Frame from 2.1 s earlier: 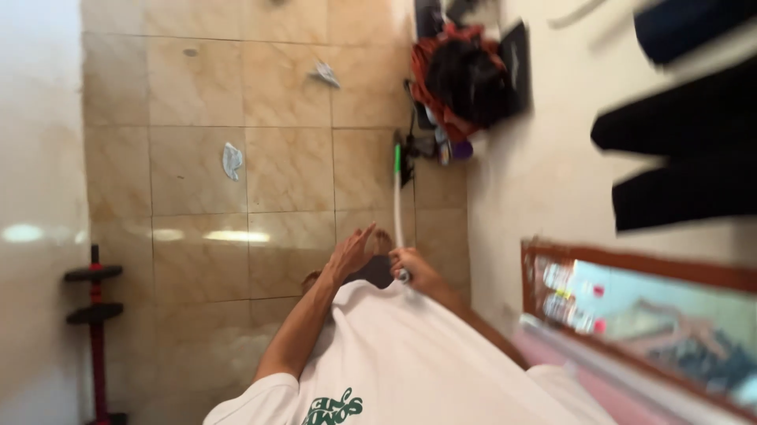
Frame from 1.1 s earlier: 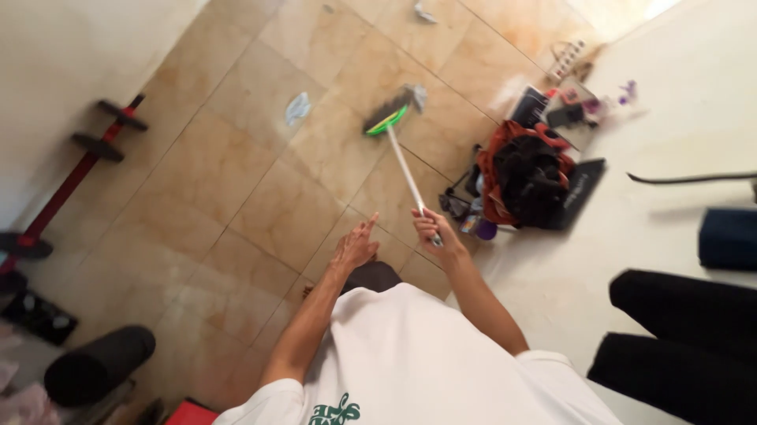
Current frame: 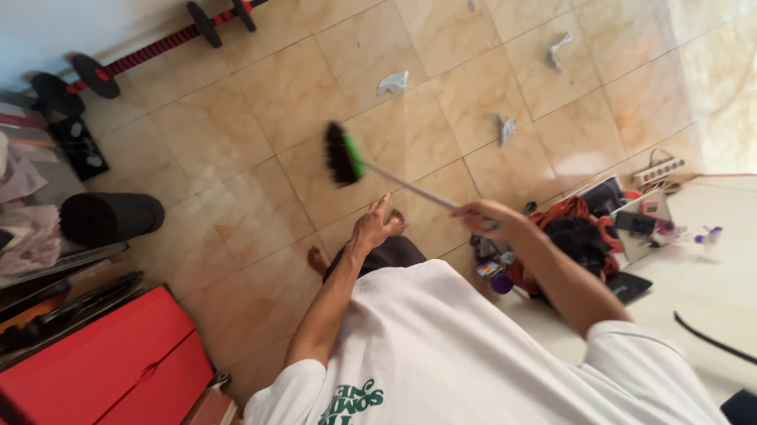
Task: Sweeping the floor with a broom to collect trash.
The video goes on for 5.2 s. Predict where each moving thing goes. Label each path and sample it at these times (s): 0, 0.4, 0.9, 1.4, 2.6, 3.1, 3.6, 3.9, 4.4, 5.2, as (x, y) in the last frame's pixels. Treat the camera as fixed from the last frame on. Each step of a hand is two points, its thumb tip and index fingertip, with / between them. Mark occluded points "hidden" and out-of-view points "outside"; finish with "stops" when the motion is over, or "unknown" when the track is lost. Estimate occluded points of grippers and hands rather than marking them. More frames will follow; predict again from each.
green broom with white handle: (400, 183) (450, 133) (290, 163) (293, 123) (185, 80) (303, 28) (314, 7) outside (324, 14) (296, 77)
left hand: (398, 222)/(387, 191) (410, 207)/(400, 177) (338, 199)/(313, 171) (275, 189)/(252, 159) (246, 140)/(217, 109) (284, 91)/(268, 57) (304, 47)/(300, 2) (308, 38)/outside (297, 31)/(330, 6) (269, 69)/(307, 67)
right hand: (457, 209)/(452, 215) (477, 191)/(480, 199) (363, 189)/(356, 197) (329, 171)/(335, 176) (241, 95)/(239, 100) (341, 71)/(341, 74) (350, 58)/(346, 60) (319, 50)/(322, 52) (320, 66)/(316, 72) (266, 77)/(260, 81)

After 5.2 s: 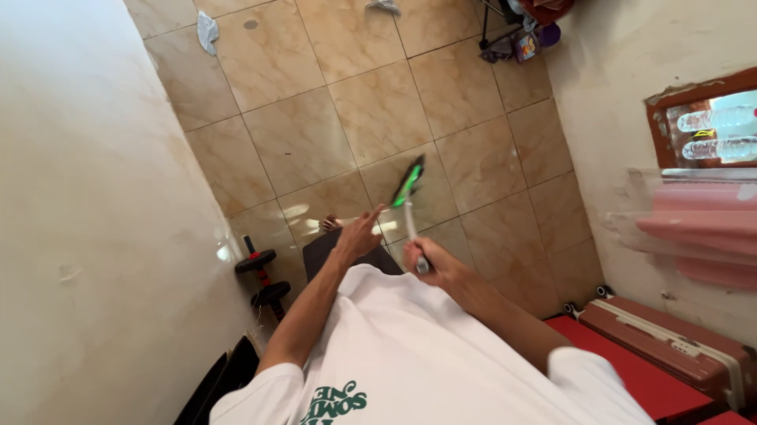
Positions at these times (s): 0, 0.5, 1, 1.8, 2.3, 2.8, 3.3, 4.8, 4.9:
green broom with white handle: (409, 215) (355, 144) (390, 134) (456, 19) outside outside outside outside outside
crumpled grey wrapper: (382, 6) (382, 6) (382, 6) (382, 6) outside outside outside outside outside
left hand: (382, 239)/(382, 205) (354, 211)/(343, 181) (371, 189)/(361, 157) (425, 95)/(418, 61) (393, 70)/(386, 36) (396, 31)/outside outside outside outside
right hand: (408, 241)/(414, 247) (390, 192)/(384, 195) (399, 170)/(410, 173) (458, 79)/(460, 81) (424, 35)/(423, 39) (419, 37)/(429, 38) outside outside outside

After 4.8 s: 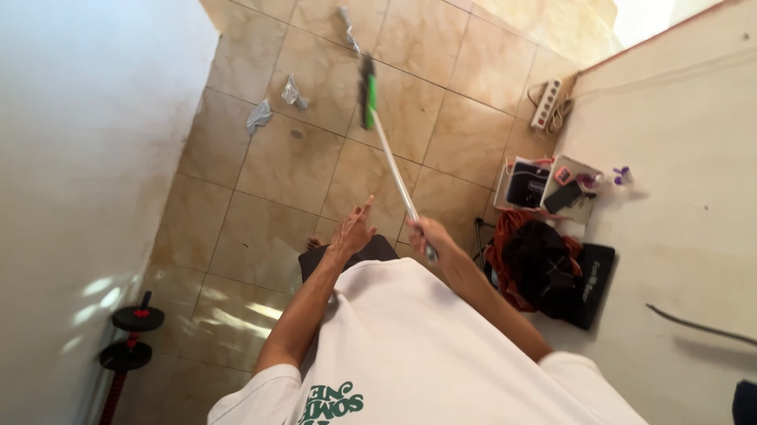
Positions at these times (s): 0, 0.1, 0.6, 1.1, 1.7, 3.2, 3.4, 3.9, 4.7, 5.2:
green broom with white handle: (390, 159) (391, 173) (321, 154) (248, 221) (290, 132) (240, 51) (239, 46) (300, 40) outside outside
crumpled pale blue wrapper: (259, 116) (259, 116) (259, 116) (259, 116) (259, 116) (259, 116) (259, 116) (259, 116) (259, 116) outside
crumpled grey wrapper: (293, 93) (283, 88) (283, 88) (283, 88) (283, 88) (303, 66) outside stops
twisted grey wrapper: (349, 29) outside stops
left hand: (375, 227)/(369, 191) (370, 229)/(363, 195) (346, 232)/(334, 199) (309, 238)/(279, 206) (343, 142)/(326, 136) (278, 97)/(273, 82) (285, 77)/(278, 67) (336, 73)/(328, 71) (343, 8)/outside (303, 31)/(300, 13)
right hand: (410, 220)/(411, 225) (405, 236)/(402, 239) (352, 205)/(347, 207) (317, 245)/(315, 250) (342, 145)/(346, 149) (239, 94)/(239, 87) (254, 51)/(253, 52) (328, 33)/(326, 33) outside outside

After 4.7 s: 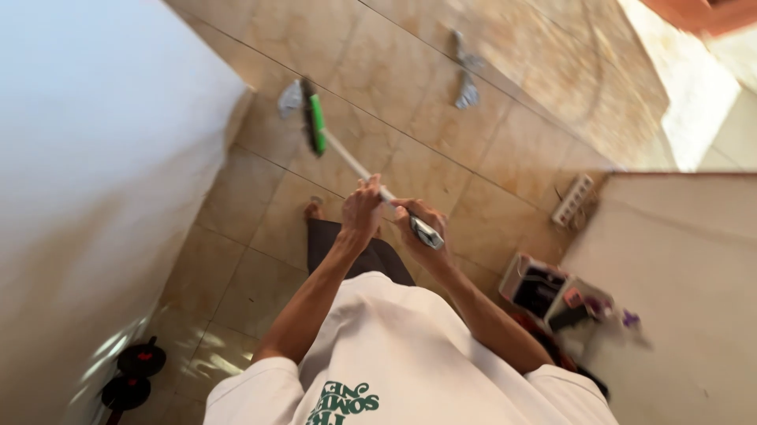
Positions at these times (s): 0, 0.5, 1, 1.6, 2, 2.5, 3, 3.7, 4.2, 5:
green broom with white handle: (352, 163) (317, 133) (284, 109) (429, 153) (472, 244) (445, 209) (519, 293) (542, 224) (544, 244) (620, 278)
crumpled pale blue wrapper: (290, 98) (295, 52) outside stops
crumpled grey wrapper: (466, 91) (466, 91) (466, 91) (481, 87) (501, 74) stops
left hand: (383, 188)/(375, 175) (339, 176)/(338, 160) (321, 157)/(310, 133) (405, 189)/(420, 180) (435, 268)/(455, 268) (422, 234)/(435, 233) (474, 312)/(491, 311) (504, 262)/(518, 256) (510, 255)/(535, 252) (561, 281)/(580, 278)
right hand: (401, 209)/(394, 202) (327, 185)/(326, 176) (305, 154)/(304, 147) (388, 206)/(402, 192) (436, 275)/(431, 284) (428, 239)/(429, 247) (471, 317)/(470, 321) (505, 269)/(500, 276) (502, 256)/(506, 264) (581, 291)/(580, 296)

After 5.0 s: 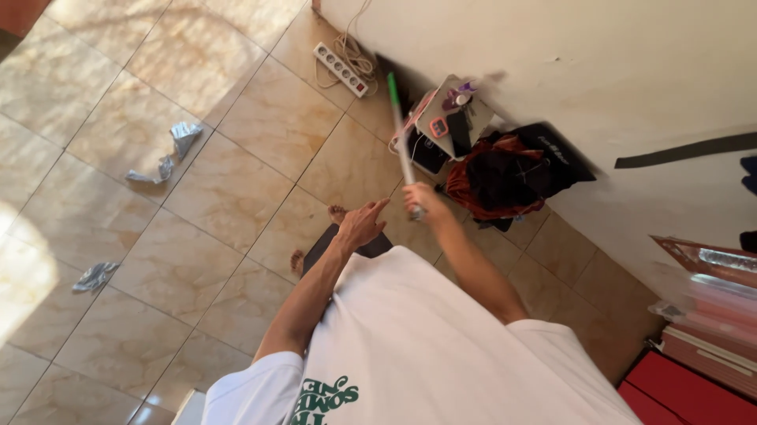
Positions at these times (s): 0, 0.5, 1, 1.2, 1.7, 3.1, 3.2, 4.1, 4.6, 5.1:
green broom with white handle: (400, 139) (388, 160) (280, 115) (277, 121) (234, 221) (138, 214) (129, 187) outside (85, 320) outside
crumpled pale blue wrapper: (95, 277) (95, 277) (95, 277) (95, 277) (95, 277) (95, 277) (95, 277) (95, 277) outside (110, 121)
twisted grey wrapper: (153, 174) (153, 174) (153, 174) (153, 174) (153, 174) (153, 174) (58, 196) (134, 72) stops
left hand: (385, 224)/(387, 197) (370, 208)/(364, 182) (332, 212)/(315, 190) (325, 213)/(307, 192) (296, 247)/(264, 232) (214, 199)/(178, 187) (213, 187)/(176, 172) (156, 383)/(122, 401) (158, 377)/(127, 384) (129, 412)/outside
right hand: (405, 188)/(410, 192) (399, 201)/(410, 207) (319, 140)/(314, 146) (328, 166)/(327, 170) (280, 230)/(278, 239) (196, 188)/(200, 183) (190, 170)/(196, 163) (148, 377)/(148, 372) (129, 298)/(132, 303) outside/(91, 422)

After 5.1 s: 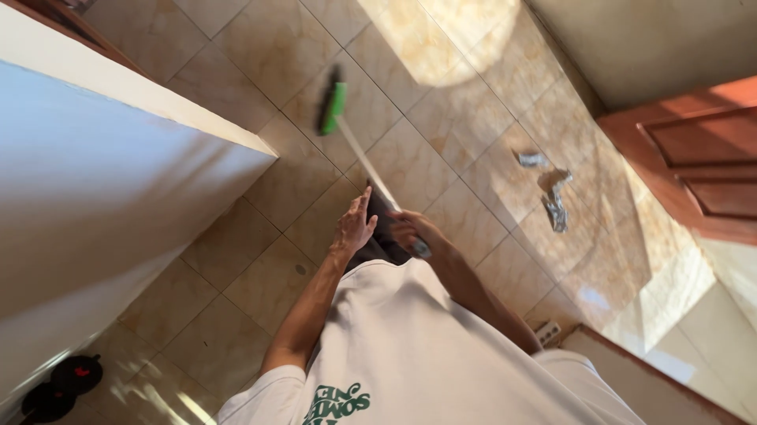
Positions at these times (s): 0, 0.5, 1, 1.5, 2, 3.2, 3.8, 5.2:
green broom with white handle: (364, 162) (395, 118) (394, 27) (429, 5) outside outside outside outside
left hand: (377, 217)/(367, 185) (363, 163)/(356, 136) (382, 96)/(378, 61) (366, 23)/outside outside outside outside outside
right hand: (395, 211)/(409, 223) (440, 164)/(431, 165) (410, 85)/(416, 93) (432, 54)/(435, 57) outside outside outside outside

